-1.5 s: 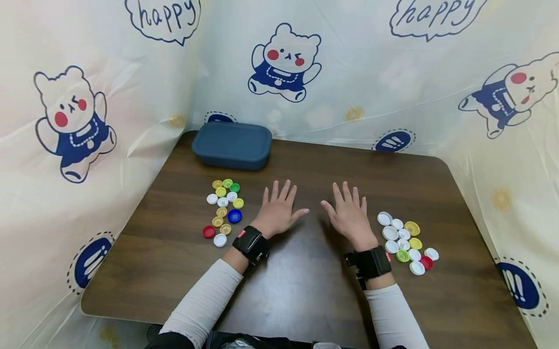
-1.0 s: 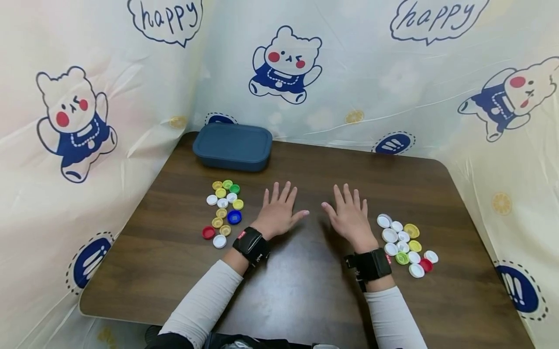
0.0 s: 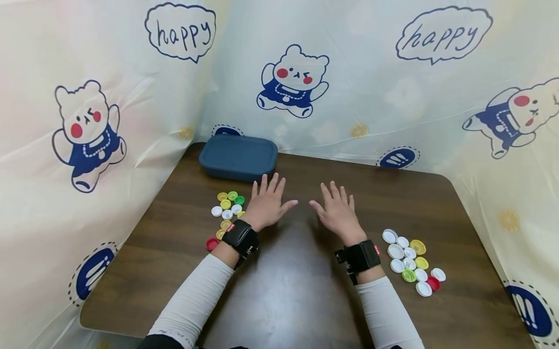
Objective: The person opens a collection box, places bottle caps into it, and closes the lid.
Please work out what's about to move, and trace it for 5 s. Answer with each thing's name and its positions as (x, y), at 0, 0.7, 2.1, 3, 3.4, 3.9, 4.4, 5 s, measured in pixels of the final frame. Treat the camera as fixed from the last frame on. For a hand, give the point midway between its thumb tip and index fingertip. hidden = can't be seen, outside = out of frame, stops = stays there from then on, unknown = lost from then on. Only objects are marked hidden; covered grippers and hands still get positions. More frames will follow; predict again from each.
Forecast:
dark blue plastic box: (238, 166) (238, 166) (242, 169) (251, 171) (265, 175) (283, 180) (300, 188) (312, 205)
dark blue box lid: (238, 153) (238, 153) (242, 158) (250, 160) (265, 163) (283, 171) (300, 179) (312, 196)
left hand: (281, 189) (243, 167) (213, 153) (223, 156) (236, 160) (256, 169) (274, 178) (284, 195)

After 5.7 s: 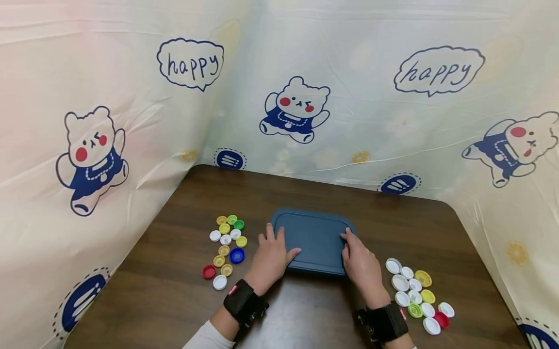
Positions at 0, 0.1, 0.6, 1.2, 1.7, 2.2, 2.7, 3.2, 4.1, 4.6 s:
dark blue plastic box: (313, 248) (313, 251) (313, 260) stops
dark blue box lid: (313, 240) (313, 244) (312, 254) (312, 256) (311, 257) (311, 257) (313, 257) (315, 256) (315, 248) (343, 218)
left hand: (282, 240) (282, 244) (281, 253) (277, 252) (278, 251) (275, 250) (271, 243) (265, 242) (258, 240) (261, 245)
right hand: (337, 238) (337, 242) (337, 253) (344, 254) (344, 252) (344, 253) (321, 263) (292, 281) (300, 266) (355, 238)

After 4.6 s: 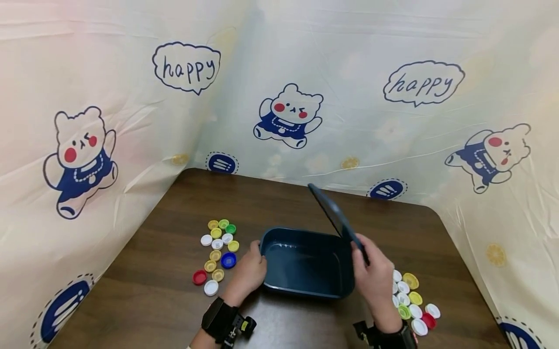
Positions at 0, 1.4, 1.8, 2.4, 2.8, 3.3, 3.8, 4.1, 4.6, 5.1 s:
dark blue box lid: (337, 221) (408, 215) (401, 217) stops
white bottle cap: (383, 268) (383, 268) (383, 268) (383, 268) (383, 268) (383, 268) (382, 266) (381, 266) (381, 264) (368, 251)
right hand: (348, 241) (420, 225) (422, 228) (418, 221) (398, 226) (372, 244) (363, 263) (365, 266) (369, 265) (355, 252)

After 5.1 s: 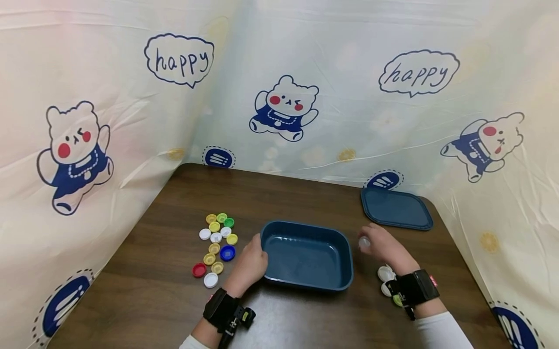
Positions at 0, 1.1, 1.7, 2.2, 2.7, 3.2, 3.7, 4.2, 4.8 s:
white bottle cap: (364, 242) (329, 251) stops
right hand: (352, 243) (317, 253) (313, 252) (371, 242) (388, 257) (382, 257) stops

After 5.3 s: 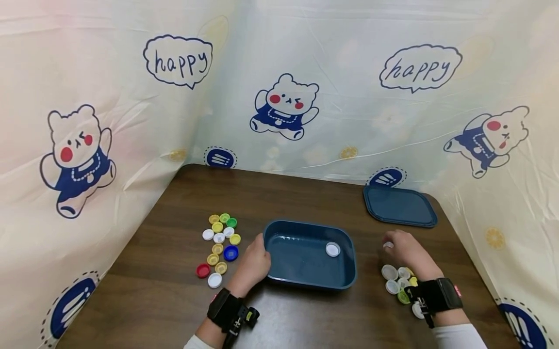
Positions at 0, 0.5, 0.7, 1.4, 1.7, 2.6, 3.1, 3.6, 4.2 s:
white bottle cap: (389, 246) (356, 240) (344, 244) (332, 259) stops
right hand: (376, 248) (343, 242) (331, 247) (321, 261) (320, 260) (340, 247) (373, 249) (393, 255) (395, 261)

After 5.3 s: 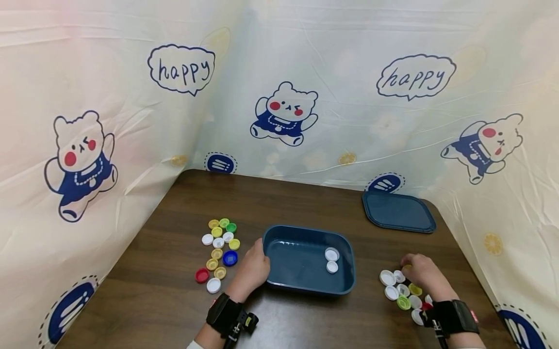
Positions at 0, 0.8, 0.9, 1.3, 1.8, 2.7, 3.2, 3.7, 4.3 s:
golden yellow bottle cap: (408, 268) (388, 252) (384, 250) (364, 251) (346, 258) (332, 278) (331, 284) stops
right hand: (396, 271) (376, 255) (372, 254) (352, 256) (335, 261) (320, 280) (322, 275) (339, 264) (362, 268)

